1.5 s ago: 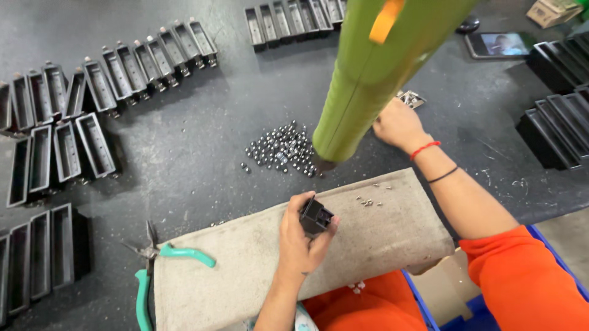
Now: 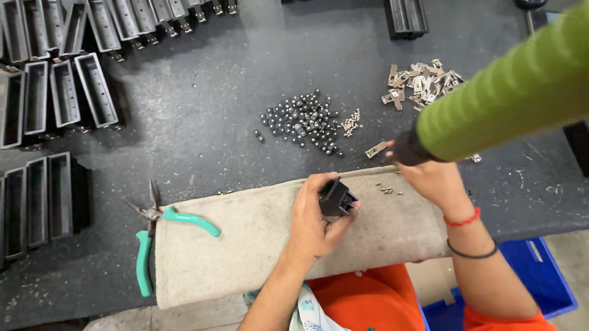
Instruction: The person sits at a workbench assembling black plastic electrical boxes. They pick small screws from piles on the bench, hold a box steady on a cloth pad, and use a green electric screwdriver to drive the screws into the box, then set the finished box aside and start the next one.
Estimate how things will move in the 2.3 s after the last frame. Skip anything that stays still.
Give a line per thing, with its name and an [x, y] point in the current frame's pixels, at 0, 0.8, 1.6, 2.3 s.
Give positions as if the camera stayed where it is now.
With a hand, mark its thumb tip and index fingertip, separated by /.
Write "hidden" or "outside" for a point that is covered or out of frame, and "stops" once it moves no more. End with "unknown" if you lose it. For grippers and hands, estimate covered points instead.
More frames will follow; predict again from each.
small flat metal clip: [376, 149] hidden [360, 186] [343, 200]
right hand: [393, 159]/[390, 152] [371, 158]/[384, 153] [366, 204]/[371, 183] [348, 216]/[353, 195]

